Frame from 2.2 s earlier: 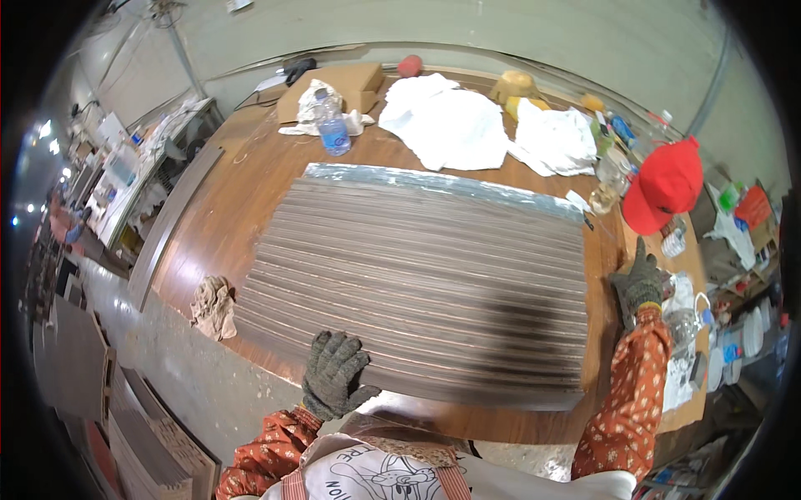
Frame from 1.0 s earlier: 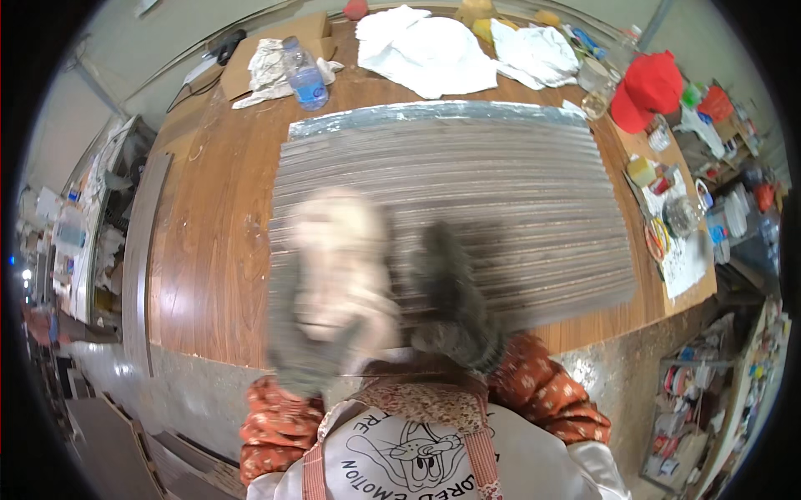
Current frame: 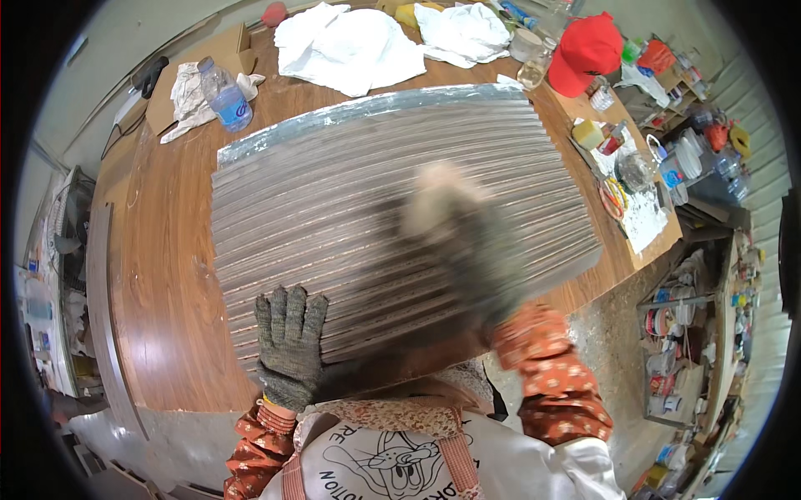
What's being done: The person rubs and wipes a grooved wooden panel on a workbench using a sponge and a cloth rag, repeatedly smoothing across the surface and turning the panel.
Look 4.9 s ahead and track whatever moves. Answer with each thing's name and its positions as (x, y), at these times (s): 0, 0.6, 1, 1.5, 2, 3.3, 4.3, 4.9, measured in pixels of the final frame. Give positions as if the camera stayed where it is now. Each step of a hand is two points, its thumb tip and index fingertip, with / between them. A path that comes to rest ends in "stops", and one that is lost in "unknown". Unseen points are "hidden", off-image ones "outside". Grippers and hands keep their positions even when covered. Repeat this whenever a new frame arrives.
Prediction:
beige cloth rag: (438, 200) (608, 184) (631, 193) (610, 208) stops
yellow sponge: (587, 134) (587, 134) (587, 134) (587, 134) (583, 138) (412, 238) (497, 205) (423, 241)
left hand: (349, 356)/(321, 296) (314, 336)/(319, 301) (350, 359)/(319, 297) (350, 363)/(305, 303) (349, 362)/(306, 297) (356, 359)/(314, 294) (322, 332)/(321, 294) (327, 334)/(316, 298)
right hand: (440, 225)/(439, 198) (603, 195)/(619, 181) (618, 206)/(639, 190) (593, 151)/(595, 109) (593, 132)/(592, 116) (423, 248)/(398, 198) (495, 217)/(520, 165) (454, 248)/(456, 194)

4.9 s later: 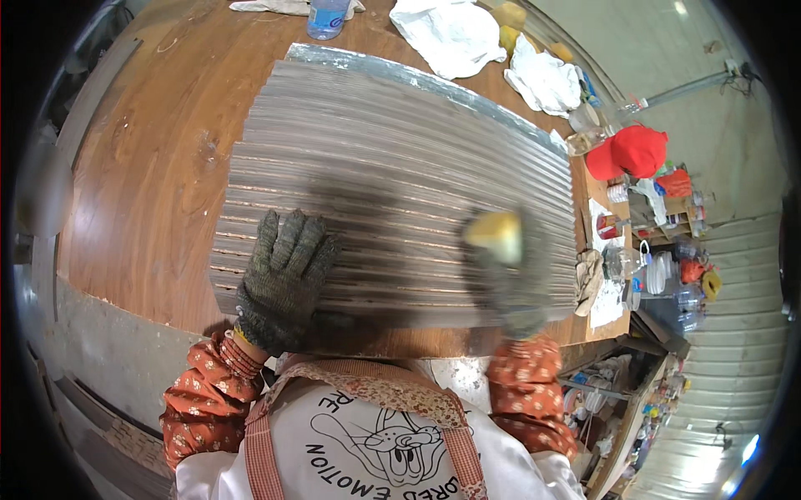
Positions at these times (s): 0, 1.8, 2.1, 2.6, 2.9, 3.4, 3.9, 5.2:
beige cloth rag: (588, 280) (588, 280) (588, 280) (588, 280) (588, 280) (588, 280) (588, 280) (602, 269)
yellow sponge: (494, 234) (489, 113) (544, 149) (540, 139) (449, 85) (598, 183) (595, 179) (609, 242)
left hand: (321, 280)/(328, 239) (342, 152)/(337, 108) (341, 156)/(334, 108) (336, 157)/(336, 107) (330, 155)/(331, 110) (325, 153)/(324, 109) (337, 103)/(342, 72) (348, 104)/(347, 74)
right hand: (480, 252)/(512, 209) (494, 142)/(518, 114) (531, 162)/(549, 136) (526, 153)/(540, 123) (447, 105)/(453, 73) (583, 189)/(605, 178) (576, 178)/(599, 171) (567, 283)/(588, 279)

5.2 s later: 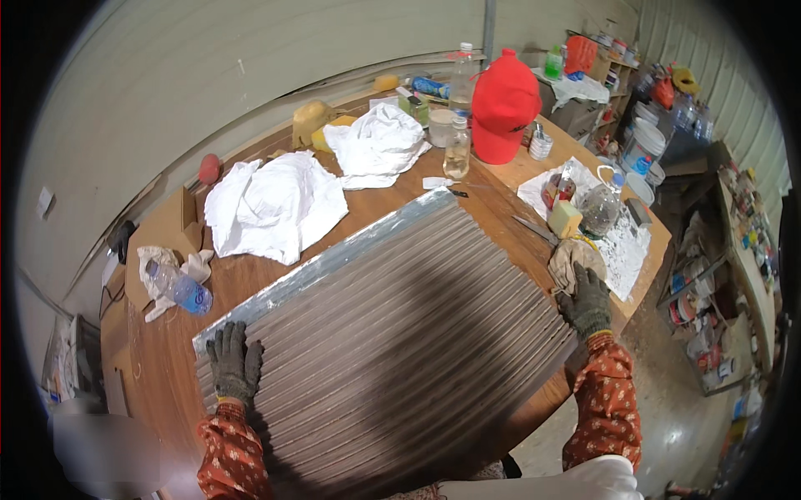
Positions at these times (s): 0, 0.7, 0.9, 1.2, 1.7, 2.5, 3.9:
beige cloth rag: (574, 262) (554, 272) (552, 284) (552, 284) (552, 284) (552, 284) (359, 284)
yellow sponge: (564, 219) (564, 219) (564, 219) (564, 215) (399, 224) (506, 183) (571, 221)
right hand: (564, 290)/(582, 263) (556, 290)/(564, 254) (566, 259)/(584, 230) (555, 224)/(585, 200) (415, 230)/(409, 194) (508, 190)/(504, 164) (410, 249)/(395, 227)

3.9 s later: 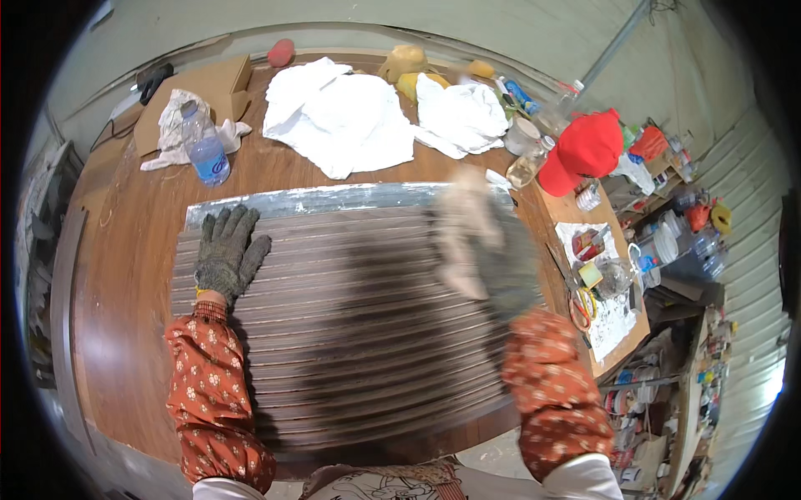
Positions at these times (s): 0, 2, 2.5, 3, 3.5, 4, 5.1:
beige cloth rag: (463, 231) (575, 344) (576, 340) (601, 359) (575, 363) (619, 334) (617, 337)
yellow sponge: (589, 274) (589, 274) (589, 274) (589, 274) (589, 274) (589, 274) (578, 349)
left hand: (266, 242)/(255, 211) (267, 235)/(257, 209) (267, 233)/(256, 206) (260, 227)/(253, 202) (399, 429)/(422, 384) (432, 429)/(432, 383) (436, 428)/(426, 383)
right hand: (493, 225)/(486, 198) (570, 354)/(585, 328) (580, 343)/(587, 324) (600, 357)/(616, 347) (571, 368)/(575, 356) (602, 342)/(612, 318) (571, 361)/(573, 331)

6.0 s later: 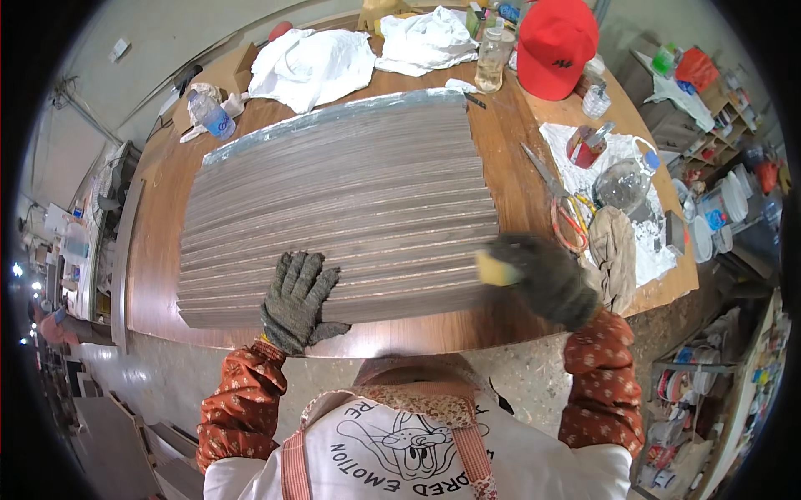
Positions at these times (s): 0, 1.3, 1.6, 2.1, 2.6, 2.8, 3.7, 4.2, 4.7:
grooved wooden panel of slats: (338, 219) (338, 219) (338, 219) (337, 210) (348, 232) (351, 239) (300, 298) (254, 289) (248, 300)
yellow sponge: (497, 267) (576, 169) stops
left hand: (350, 326)/(336, 268) (305, 261)/(297, 214) (290, 155)/(279, 133) (295, 154)/(287, 163) (294, 184)/(288, 191) (296, 187)/(286, 197) (234, 303)/(231, 326) (200, 309)/(202, 330) (198, 348)/(188, 357)
right hand: (509, 281)/(493, 246) (515, 232)/(533, 172) (397, 320)/(387, 289) (392, 310)/(380, 284) (367, 340)/(374, 320) (348, 340)/(369, 325) (351, 343)/(352, 325) (289, 315)/(297, 306) (282, 338)/(297, 282)

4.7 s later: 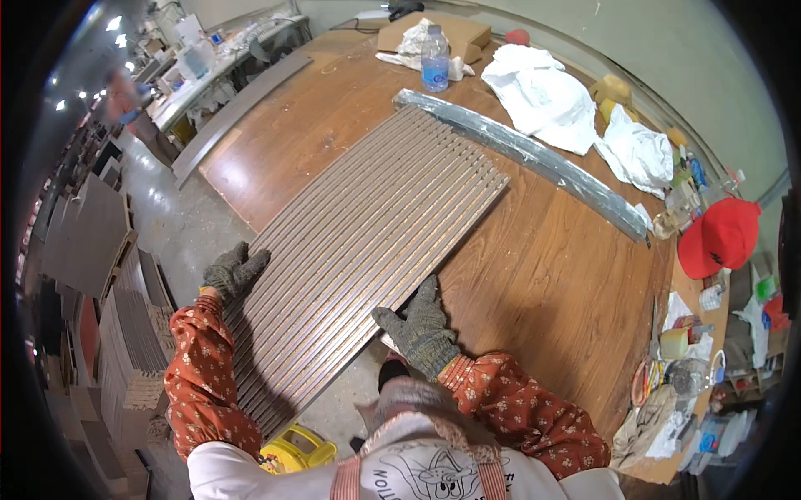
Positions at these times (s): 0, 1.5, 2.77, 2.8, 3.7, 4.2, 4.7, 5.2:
grooved wooden panel of slats: (357, 250) (418, 231) (441, 243) (437, 239) (463, 249) stops
left hand: (269, 254)/(246, 251) (432, 324)/(428, 328) (264, 176)/(270, 171) (260, 167)/(269, 161) (343, 134)/(356, 121) (366, 140)/(373, 119) (457, 183)/(462, 152) (454, 183)/(460, 149)
right hand: (375, 313)/(422, 273) (473, 178)/(480, 161) (493, 183)/(512, 188) (493, 186)/(514, 187) (500, 189)/(523, 182) (505, 189)/(528, 181) (515, 176)/(538, 163) (520, 181)/(538, 154)

